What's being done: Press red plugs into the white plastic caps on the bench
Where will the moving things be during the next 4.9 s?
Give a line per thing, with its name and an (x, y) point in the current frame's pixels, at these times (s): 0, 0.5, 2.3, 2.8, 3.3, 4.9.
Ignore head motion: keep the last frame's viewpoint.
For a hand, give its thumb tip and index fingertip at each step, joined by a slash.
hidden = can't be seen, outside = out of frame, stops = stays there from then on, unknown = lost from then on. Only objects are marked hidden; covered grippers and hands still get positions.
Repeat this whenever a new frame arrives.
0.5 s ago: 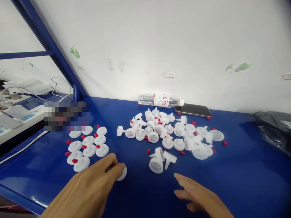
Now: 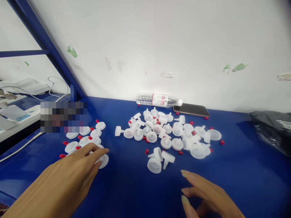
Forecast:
white plastic spout cap: hidden hidden hidden (117, 113) (119, 121) (119, 121)
small red plug: (147, 151) (147, 151) hidden (115, 109) hidden (117, 115)
white plastic spout cap: (154, 165) (154, 165) (154, 165) (154, 165) (154, 165) (170, 184)
left hand: (93, 159)/(107, 151) (134, 155)/(144, 151) unknown

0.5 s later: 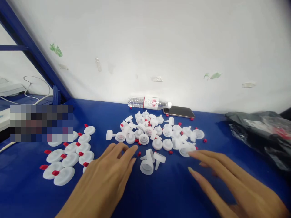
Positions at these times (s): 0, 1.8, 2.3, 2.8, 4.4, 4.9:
white plastic spout cap: hidden hidden (108, 117) (110, 125) stops
small red plug: (140, 154) hidden (106, 113) hidden (109, 119) (109, 119)
white plastic spout cap: (146, 167) (146, 167) (146, 167) (146, 167) (162, 184) (168, 190)

